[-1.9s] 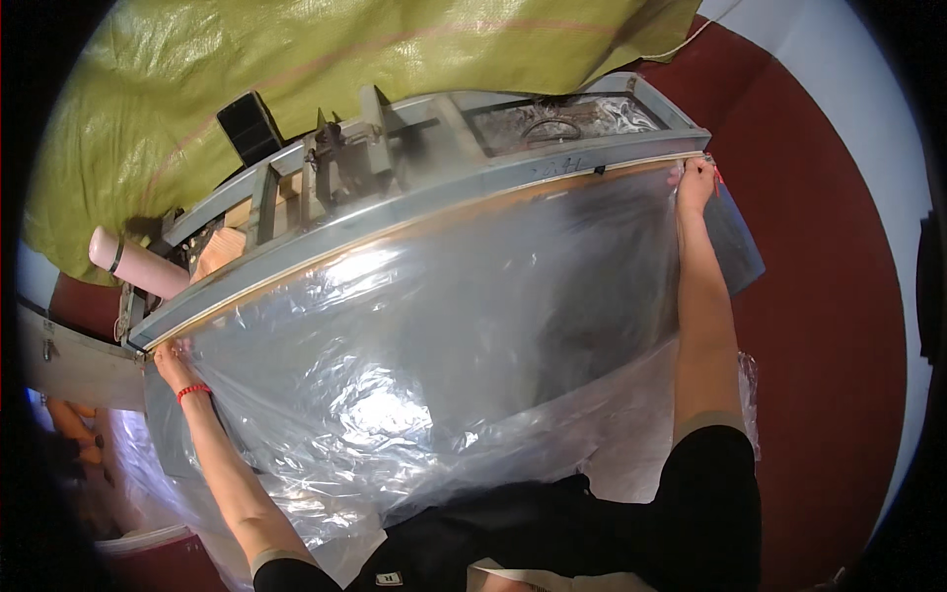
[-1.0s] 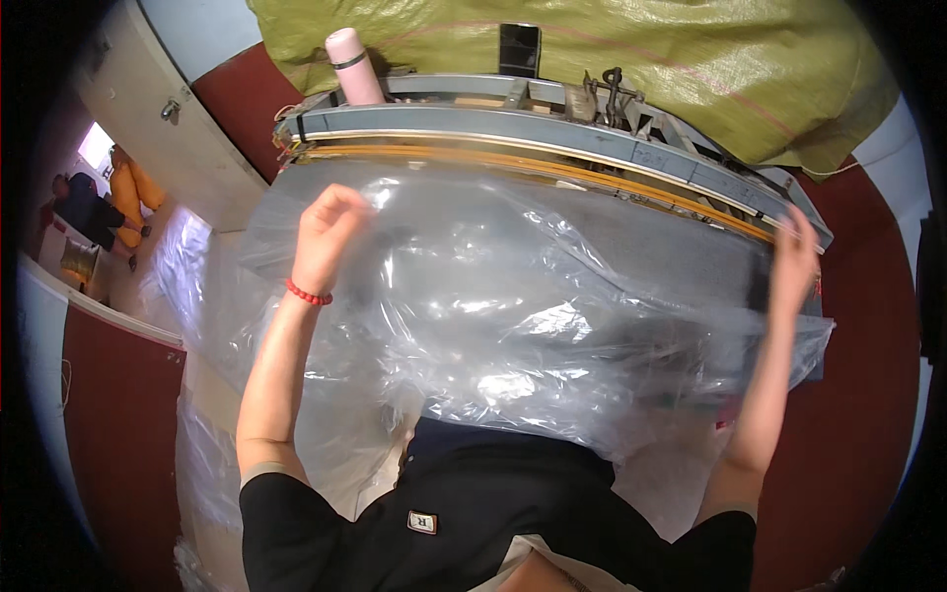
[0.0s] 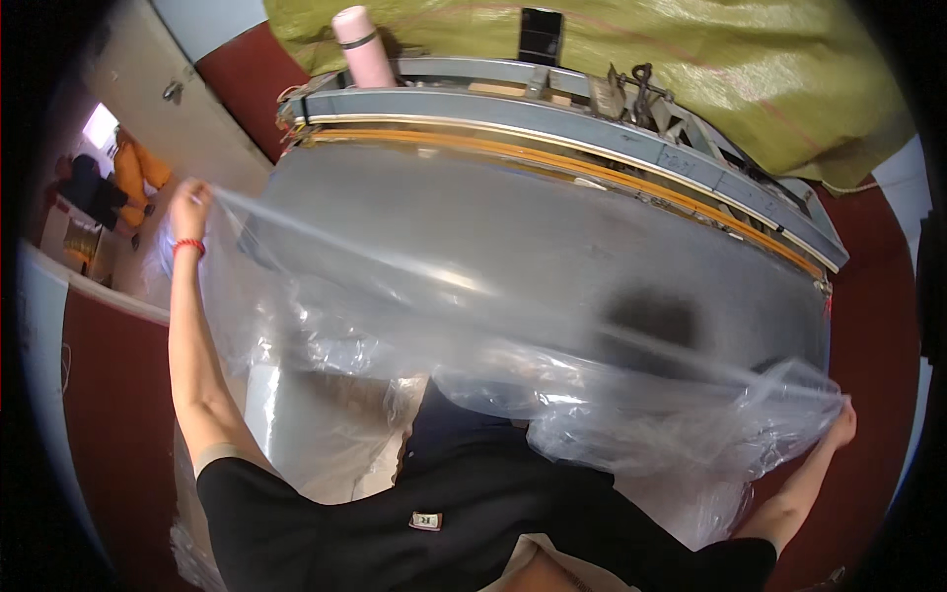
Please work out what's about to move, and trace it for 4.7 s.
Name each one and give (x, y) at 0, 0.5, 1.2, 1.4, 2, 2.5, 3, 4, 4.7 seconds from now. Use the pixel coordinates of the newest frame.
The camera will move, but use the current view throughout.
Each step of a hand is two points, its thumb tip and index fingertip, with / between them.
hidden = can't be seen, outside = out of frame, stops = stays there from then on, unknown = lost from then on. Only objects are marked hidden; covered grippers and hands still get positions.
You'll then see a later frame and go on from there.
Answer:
large clear plastic sheet: (496, 363) (598, 354) (573, 371) (596, 392) (520, 362) (521, 333) (514, 342) (602, 315) (605, 289)
left hand: (205, 190)/(202, 184) (287, 166)/(275, 156) (625, 428)/(627, 424) (514, 401)/(540, 360) (140, 162)/(143, 148) (339, 233)/(334, 212) (396, 260)/(390, 223) (332, 151)/(336, 156) (335, 130)/(335, 139)
right hand: (847, 401)/(845, 402) (825, 365)/(826, 371) (832, 368)/(829, 372) (831, 365)/(830, 372) (830, 359)/(830, 364) (830, 364)/(830, 371) (833, 365)/(833, 372) (853, 330)/(848, 335) (834, 290)/(831, 292)

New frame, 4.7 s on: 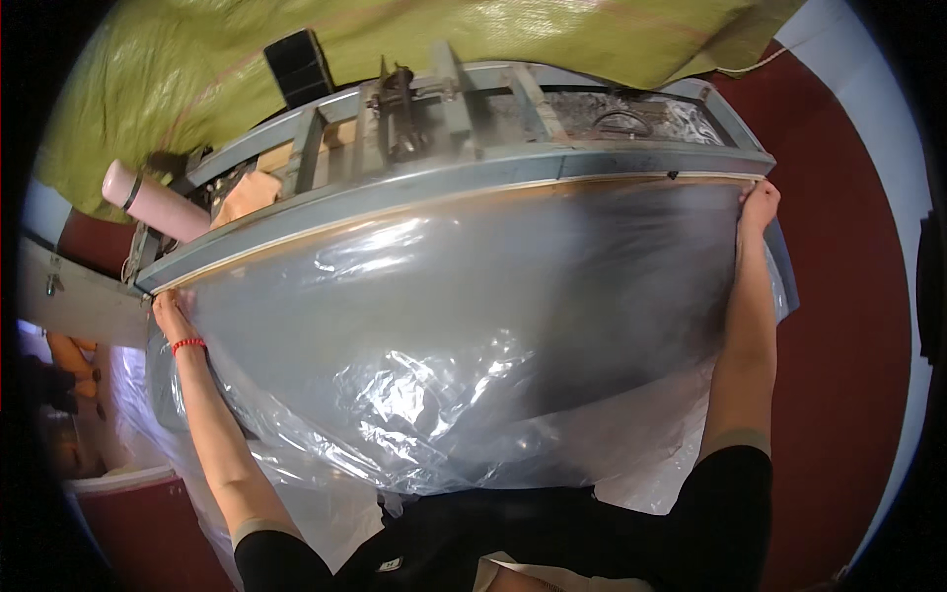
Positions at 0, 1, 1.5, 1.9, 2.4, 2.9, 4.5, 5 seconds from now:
large clear plastic sheet: (466, 340) (358, 466) (410, 457) (401, 467) (457, 401) (546, 404) (482, 374) (502, 402)
left hand: (166, 287)/(171, 296) (196, 441)/(204, 443) (273, 484)/(272, 480) (185, 438)/(187, 435) (167, 316)/(156, 312) (605, 447)/(619, 400) (337, 400)/(329, 380) (300, 320)/(300, 317)
right hand: (759, 177)/(756, 180) (437, 266)/(425, 197) (583, 239)/(582, 235) (810, 251)/(805, 247) (779, 262)/(784, 266) (775, 255)/(779, 263) (775, 250)/(778, 254) (816, 261)/(807, 259)

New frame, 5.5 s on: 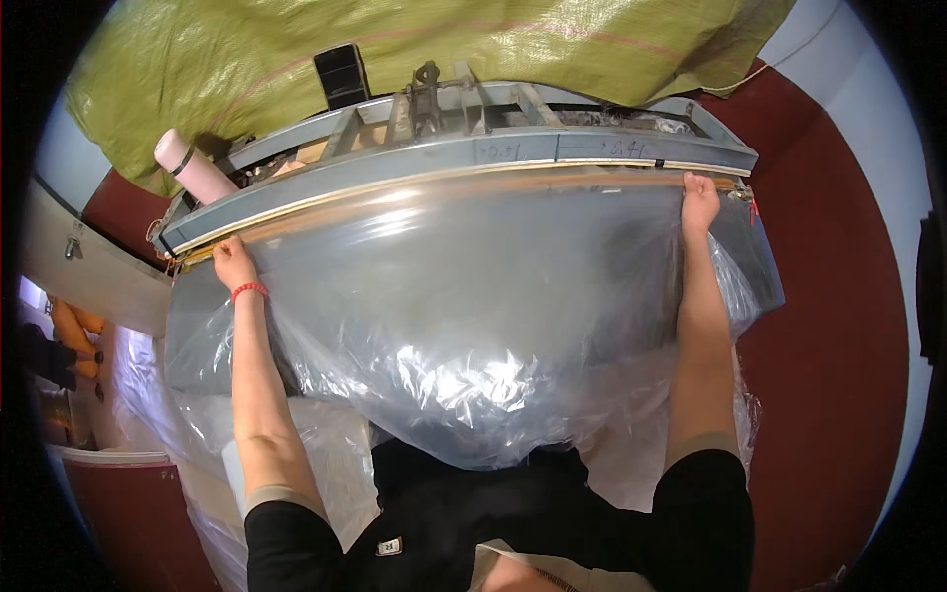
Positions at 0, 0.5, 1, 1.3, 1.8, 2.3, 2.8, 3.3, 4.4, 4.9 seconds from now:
large clear plastic sheet: (473, 326) (462, 325) (492, 335) (456, 398) (418, 430) (410, 351) (424, 363) (538, 370) (385, 393) (402, 347)
left hand: (233, 236)/(237, 245) (223, 251)/(223, 251) (287, 264)/(303, 276) (333, 313)/(344, 320) (342, 318)/(326, 326) (240, 309)/(205, 291) (199, 290)/(191, 284) (649, 419)/(657, 391) (217, 491)/(199, 440) (70, 368)/(73, 380)
right hand: (688, 173)/(689, 181) (700, 180)/(702, 182) (785, 246)/(790, 249) (550, 237)/(544, 195) (363, 313)/(354, 311) (749, 211)/(748, 210) (763, 249)/(765, 246) (753, 244)/(758, 253) (754, 235)/(760, 241) (753, 236)/(758, 245)

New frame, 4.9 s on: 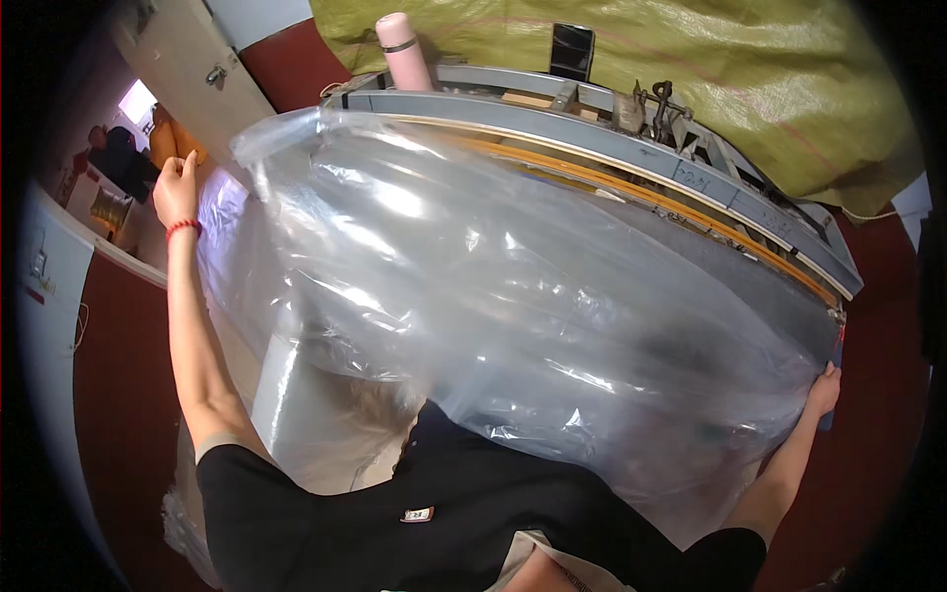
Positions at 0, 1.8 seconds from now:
large clear plastic sheet: (503, 311) (599, 327)
left hand: (193, 148)/(186, 162) (403, 153)/(406, 156)
right hand: (832, 363)/(831, 374) (859, 345)/(857, 345)

